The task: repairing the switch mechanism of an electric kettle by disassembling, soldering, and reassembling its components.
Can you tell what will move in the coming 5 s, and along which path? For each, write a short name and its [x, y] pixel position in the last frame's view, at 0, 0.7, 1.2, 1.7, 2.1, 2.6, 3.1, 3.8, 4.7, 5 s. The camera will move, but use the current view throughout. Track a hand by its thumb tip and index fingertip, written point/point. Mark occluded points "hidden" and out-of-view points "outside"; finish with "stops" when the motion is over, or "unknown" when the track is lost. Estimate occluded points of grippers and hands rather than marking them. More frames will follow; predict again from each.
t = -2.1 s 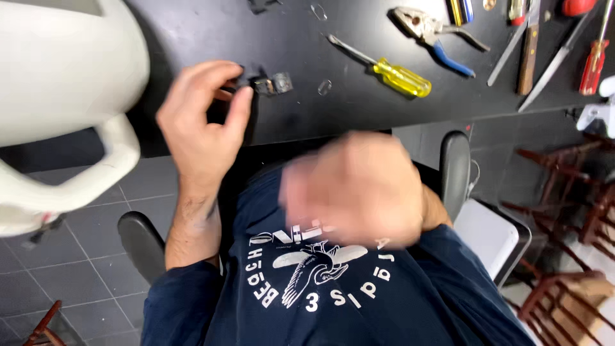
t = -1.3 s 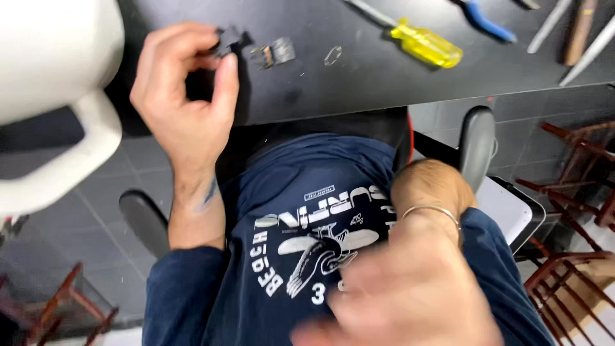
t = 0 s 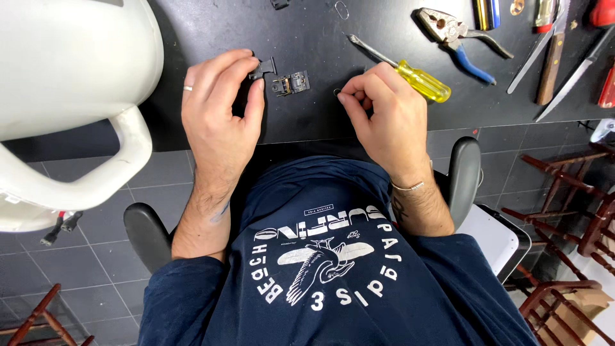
oval wire spring clip: [337, 91] [345, 89] [340, 100] hidden hidden hidden [383, 4] stops
oval wire spring clip: [342, 10] [342, 10] [342, 10] [342, 10] [342, 10] [344, 11] [345, 12] [341, 125] [317, 120] [315, 116]
left hand: [256, 74]/[256, 64] [320, 100]/[322, 100] [341, 120]/[337, 101] [330, 142]/[328, 137] [333, 136]/[331, 131] [329, 45]/[349, 20] [330, 57]/[343, 18] [333, 132]/[336, 122] [309, 130]/[315, 128] [307, 127]/[316, 124]
right hand: [346, 92]/[348, 98] [369, 85]/[368, 89] [357, 93]/[360, 92] [334, 155]/[334, 138] [333, 134]/[337, 131] [406, 27]/[397, 35] [371, 91]/[365, 88] [369, 94]/[365, 92] [315, 133]/[316, 114] [309, 130]/[306, 109]

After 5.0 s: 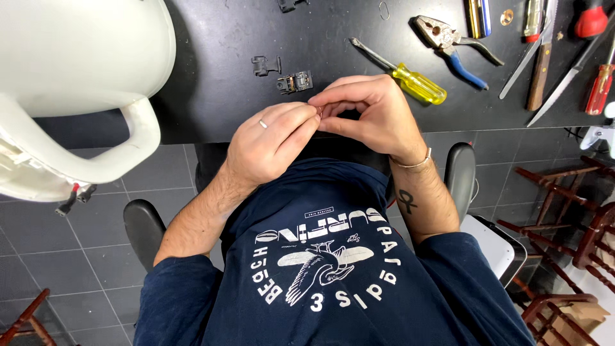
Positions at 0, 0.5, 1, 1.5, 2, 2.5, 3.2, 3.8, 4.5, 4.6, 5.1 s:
black plastic switch lever: [265, 65] [265, 65] [265, 65] [265, 65] [265, 65] [265, 65] [265, 65] [265, 64] [295, 78] stops
switch body with copper contacts: [295, 83] [295, 83] [295, 83] [295, 83] [295, 83] [300, 81] [300, 81] [293, 83] [307, 79] stops
left hand: [312, 120]/[320, 118] [306, 110]/[312, 104] [286, 96]/[292, 97] [314, 104]/[300, 77] [309, 101]/[295, 76] [290, 86]/[284, 71] [288, 83]/[288, 68] [250, 68]/[253, 35] [291, 86]/[291, 78] [289, 85]/[287, 81] [272, 84]/[286, 79]
right hand: [313, 125]/[311, 104] [311, 117]/[309, 96] [318, 89]/[317, 80] [310, 109]/[315, 98] [310, 103]/[311, 94] [315, 84]/[307, 75] [322, 83]/[311, 79] [312, 83]/[303, 78] [313, 83]/[303, 76] [312, 81]/[301, 76] [307, 84]/[299, 73]

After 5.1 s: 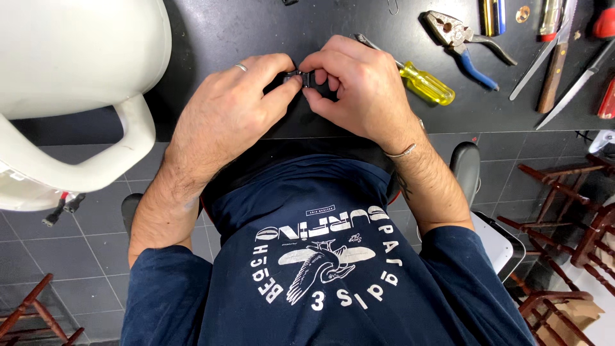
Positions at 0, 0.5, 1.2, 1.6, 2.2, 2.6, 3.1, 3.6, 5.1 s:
black plastic switch lever: [296, 78] [297, 81] [297, 80] [297, 84] [296, 82] [301, 85] [317, 97] [319, 110] [330, 130]
switch body with copper contacts: [307, 80] [303, 83] [304, 83] [304, 88] [299, 87] [299, 89] [309, 104] [309, 114] [326, 141]
left hand: [274, 84]/[288, 79] [289, 84]/[291, 82] [292, 86]/[289, 88] [293, 83]/[290, 88] [292, 86]/[290, 85] [293, 87]/[293, 82] [311, 99]/[306, 92] [310, 108]/[306, 102] [331, 124]/[327, 99]
right hand: [311, 83]/[302, 73] [307, 81]/[297, 73] [306, 88]/[295, 65] [304, 82]/[300, 74] [297, 84]/[301, 82] [303, 84]/[297, 78] [312, 87]/[316, 79] [317, 104]/[327, 98] [325, 110]/[332, 109]

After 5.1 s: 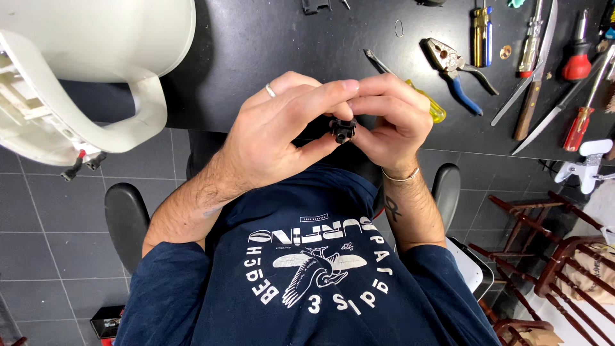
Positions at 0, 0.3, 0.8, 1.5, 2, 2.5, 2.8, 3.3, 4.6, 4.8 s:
black plastic switch lever: [342, 126] [346, 132] [349, 139] [349, 139] [348, 139] [352, 150] [353, 158] [354, 154] hidden hidden
switch body with copper contacts: [342, 133] [345, 140] [351, 146] [350, 146] [349, 147] [353, 160] [356, 166] [357, 163] hidden hidden
left hand: [344, 120]/[350, 90] [345, 124]/[355, 97] [348, 134]/[359, 103] [351, 135]/[352, 101] [350, 134]/[353, 101] [350, 151]/[358, 115] [350, 154]/[358, 123] [353, 151]/[360, 121] unknown
right hand: [338, 108]/[344, 108] [352, 106]/[347, 111] [348, 112]/[351, 115] [343, 117]/[348, 112] [344, 119]/[348, 113] [354, 126]/[356, 132] [350, 135]/[352, 136] [351, 135]/[353, 131] unknown

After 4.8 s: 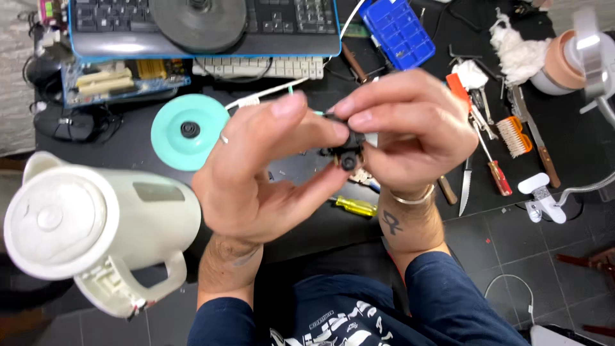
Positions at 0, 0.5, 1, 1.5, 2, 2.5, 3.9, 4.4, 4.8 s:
black plastic switch lever: [350, 139] [347, 136] [349, 133] [350, 130] [348, 129] [352, 127] [317, 202] [312, 202] [308, 205]
switch body with copper contacts: [348, 159] [347, 156] [348, 154] [348, 151] [347, 150] [348, 148] [315, 206] [309, 205] [306, 208]
left hand: [347, 152]/[292, 103] [341, 156]/[303, 103] [344, 153]/[308, 101] [345, 145]/[303, 98] [345, 146]/[303, 98] [347, 145]/[305, 98] [310, 210]/[311, 201] [305, 209]/[304, 199] [302, 211]/[301, 202]
right hand: [345, 124]/[354, 120] [340, 121]/[356, 121] [363, 98]/[361, 115] [362, 96]/[361, 115] [348, 108]/[360, 114] [356, 110]/[362, 113] [314, 211]/[319, 192] [309, 207]/[313, 194] [306, 210]/[310, 196]

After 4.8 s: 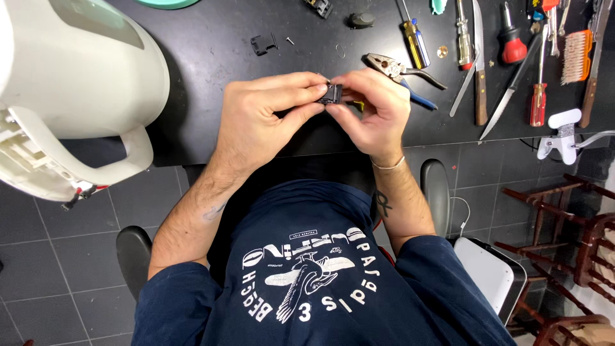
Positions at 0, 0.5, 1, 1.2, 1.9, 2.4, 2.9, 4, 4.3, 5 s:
black plastic switch lever: [332, 93] [338, 95] [323, 105] [320, 113] [305, 129] [306, 128] [308, 130] [309, 127] [315, 122] [312, 123]
switch body with copper contacts: [329, 97] [336, 101] [325, 111] [320, 116] [306, 132] [306, 131] [309, 133] [310, 131] [315, 127] [313, 126]
left hand: [322, 102]/[326, 87] [330, 108]/[324, 97] [323, 116]/[325, 88] [317, 119]/[323, 102] [306, 133]/[308, 123] [303, 131]/[305, 127] [302, 133]/[306, 127] [302, 134]/[307, 125] [316, 140]/[310, 122] [309, 130]/[311, 119]
right hand: [327, 100]/[335, 82] [340, 104]/[342, 80] [329, 108]/[333, 101] [318, 116]/[326, 107] [306, 131]/[312, 127] [306, 131]/[313, 128] [304, 133]/[313, 124] [302, 134]/[315, 126] [311, 130]/[331, 125] [313, 127]/[322, 122]

